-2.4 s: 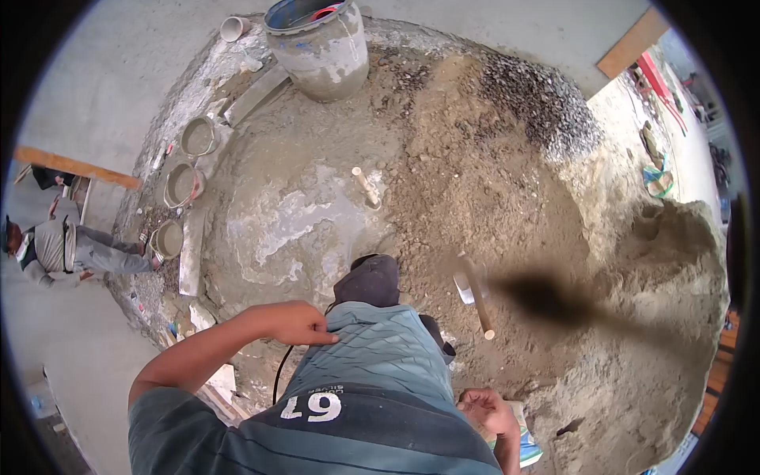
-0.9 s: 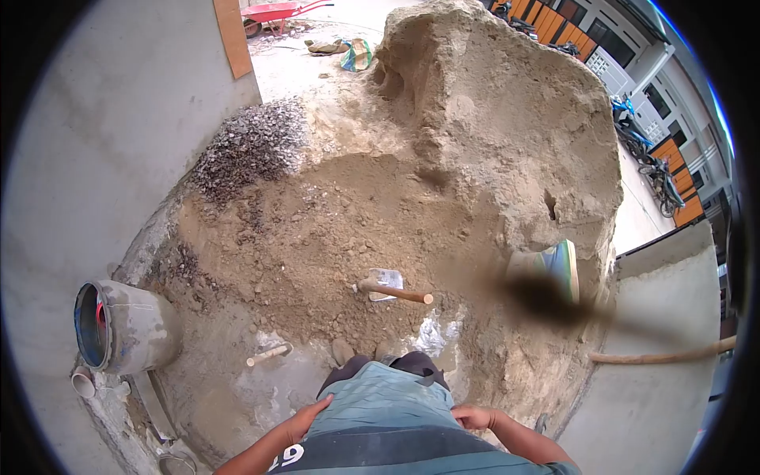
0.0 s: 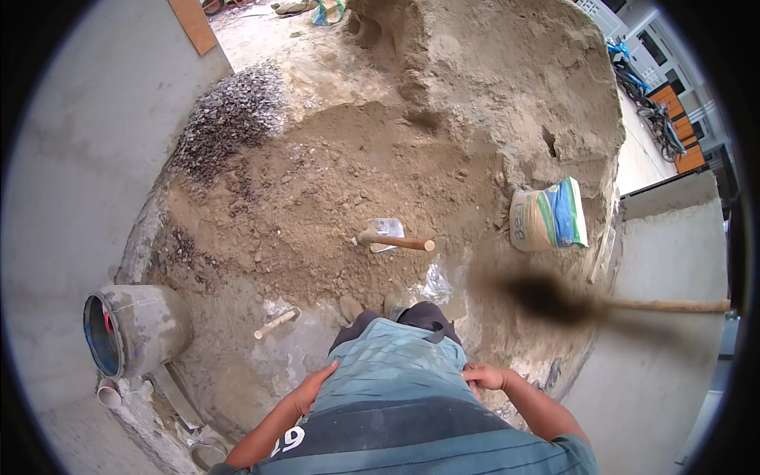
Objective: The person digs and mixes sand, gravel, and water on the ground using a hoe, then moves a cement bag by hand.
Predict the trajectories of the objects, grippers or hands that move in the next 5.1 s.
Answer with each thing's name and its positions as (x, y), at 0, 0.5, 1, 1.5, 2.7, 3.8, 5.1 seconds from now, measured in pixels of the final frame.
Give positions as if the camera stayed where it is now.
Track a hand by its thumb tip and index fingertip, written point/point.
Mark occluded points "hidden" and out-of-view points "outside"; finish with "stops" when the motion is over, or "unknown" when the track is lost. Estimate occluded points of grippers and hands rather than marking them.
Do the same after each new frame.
hoe with wooden handle: (389, 240) (389, 240) (389, 240) (396, 241) (547, 383) (559, 372) (559, 375)
left hand: (336, 361)/(349, 369) (330, 372)/(330, 351) (336, 365)/(335, 352) (333, 374)/(332, 368) (424, 373)/(420, 376) (475, 322)/(469, 326) (415, 300)/(410, 306)
right hand: (457, 375)/(470, 399) (460, 369)/(475, 398) (467, 352)/(472, 381) (416, 262)/(420, 258) (544, 394)/(542, 395) (584, 398)/(581, 400) (536, 332)/(533, 332)

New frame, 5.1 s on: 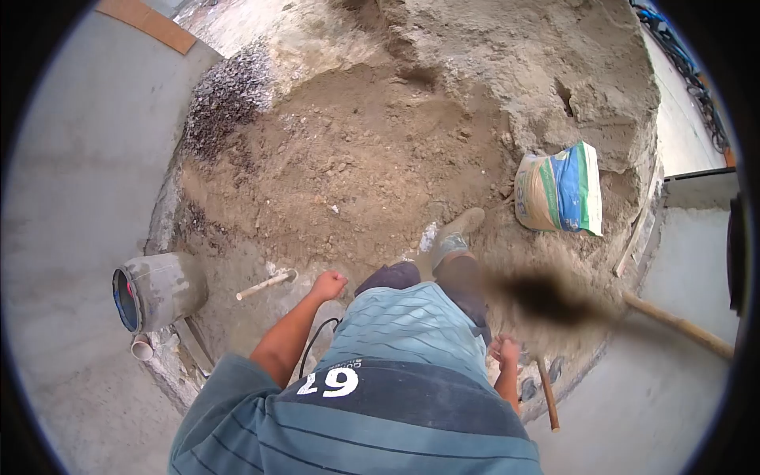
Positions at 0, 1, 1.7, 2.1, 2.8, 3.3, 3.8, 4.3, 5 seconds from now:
hoe with wooden handle: (545, 386) (545, 386) (545, 386) (545, 386) (537, 385) (497, 363) (559, 413) (469, 310) (480, 276)
left hand: (346, 279)/(343, 285) (503, 108)/(498, 111) (575, 124)/(571, 121) (560, 145)/(557, 144) (488, 328)/(486, 327) (472, 365)/(476, 353) (513, 353)/(515, 349) (421, 316)/(417, 313) (435, 291)/(430, 289)
right hand: (502, 335)/(501, 332) (556, 247)/(552, 250) (391, 165)/(390, 166) (382, 127)/(376, 126) (530, 409)/(529, 410) (499, 353)/(496, 356) (566, 373)/(564, 376) (458, 303)/(458, 305) (471, 273)/(470, 272)

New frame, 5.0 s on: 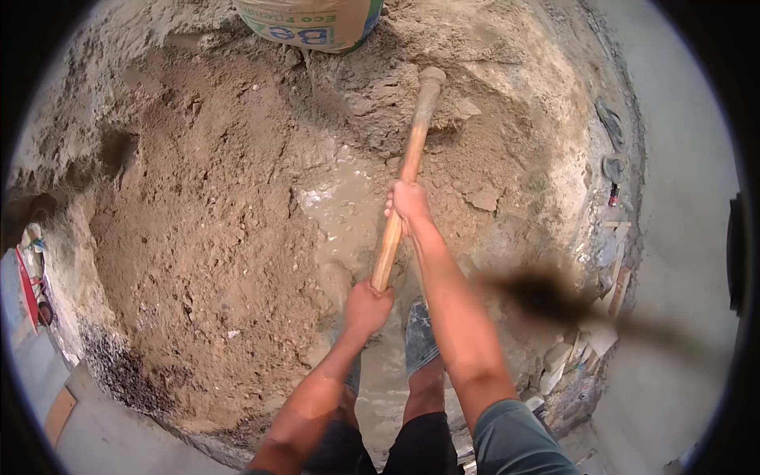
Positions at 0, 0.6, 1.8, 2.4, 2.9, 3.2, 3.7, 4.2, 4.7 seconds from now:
hoe with wooden handle: (411, 164) (451, 82) (531, 156) (649, 183) (477, 238) (464, 253) (568, 212) (468, 219) (542, 270)
left hand: (390, 290)/(382, 294) (355, 201)/(352, 197) (482, 275)/(475, 275) (539, 241)/(532, 237) (451, 351)/(445, 357) (440, 399)/(431, 406) (535, 301)/(529, 304) (464, 382)/(459, 384) (518, 352)/(513, 353)
right hand: (392, 189)/(391, 191) (410, 101)/(411, 104) (508, 175)/(505, 180) (612, 182)/(610, 188) (456, 254)/(457, 256) (452, 311)/(460, 301) (561, 223)/(562, 222) (477, 294)/(485, 282) (530, 277)/(535, 274)

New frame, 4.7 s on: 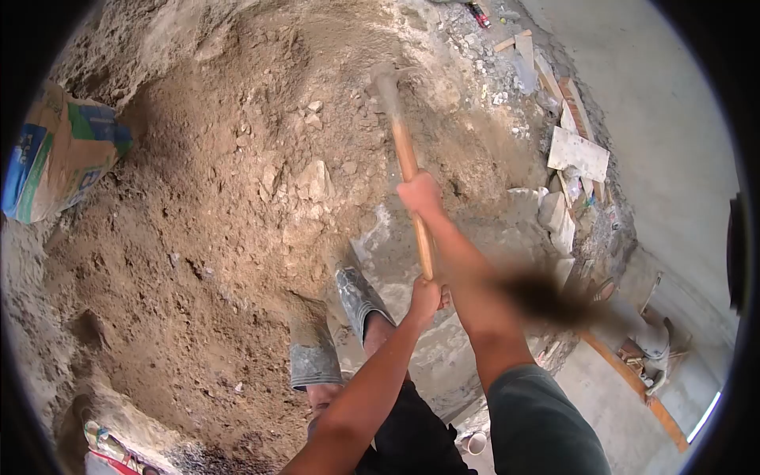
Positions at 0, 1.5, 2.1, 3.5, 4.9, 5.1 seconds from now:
hoe with wooden handle: (406, 160) (332, 276) (307, 258) (306, 285) (344, 28) (278, 102)
left hand: (442, 269)/(434, 275) (322, 421)/(317, 414) (315, 374)/(309, 370) (329, 420)/(323, 416) (291, 227)/(287, 220) (291, 227)/(288, 222)
right hand: (394, 179)/(406, 169) (300, 346)/(307, 345) (300, 277)/(301, 282) (292, 345)/(297, 344) (263, 126)/(272, 126) (276, 122)/(276, 126)

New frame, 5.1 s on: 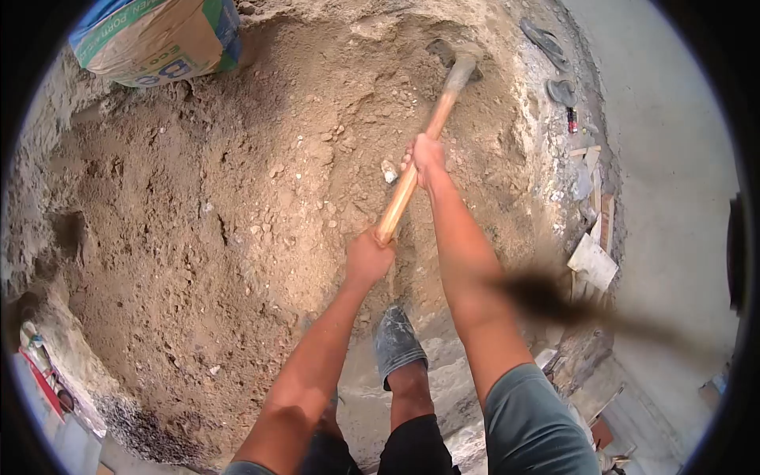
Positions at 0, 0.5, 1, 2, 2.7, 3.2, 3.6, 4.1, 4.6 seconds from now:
hoe with wooden handle: (436, 125) (387, 292) (362, 89) (336, 42) (341, 230) (208, 195) (288, 310) (347, 308) (348, 334)
left hand: (391, 242)/(387, 235) (369, 436)/(358, 432) (331, 222)/(329, 217) (290, 207)/(288, 202) (330, 420)/(321, 415) (218, 324)/(211, 321) (361, 460)/(348, 457) (374, 424)/(367, 417) (390, 430)/(387, 425)
right hand: (418, 139)/(417, 143) (354, 352)/(361, 351) (349, 108)/(348, 110) (304, 77)/(308, 81) (291, 328)/(302, 324) (208, 212)/(210, 213) (285, 378)/(292, 373) (348, 327)/(348, 331) (346, 336)/(348, 340)

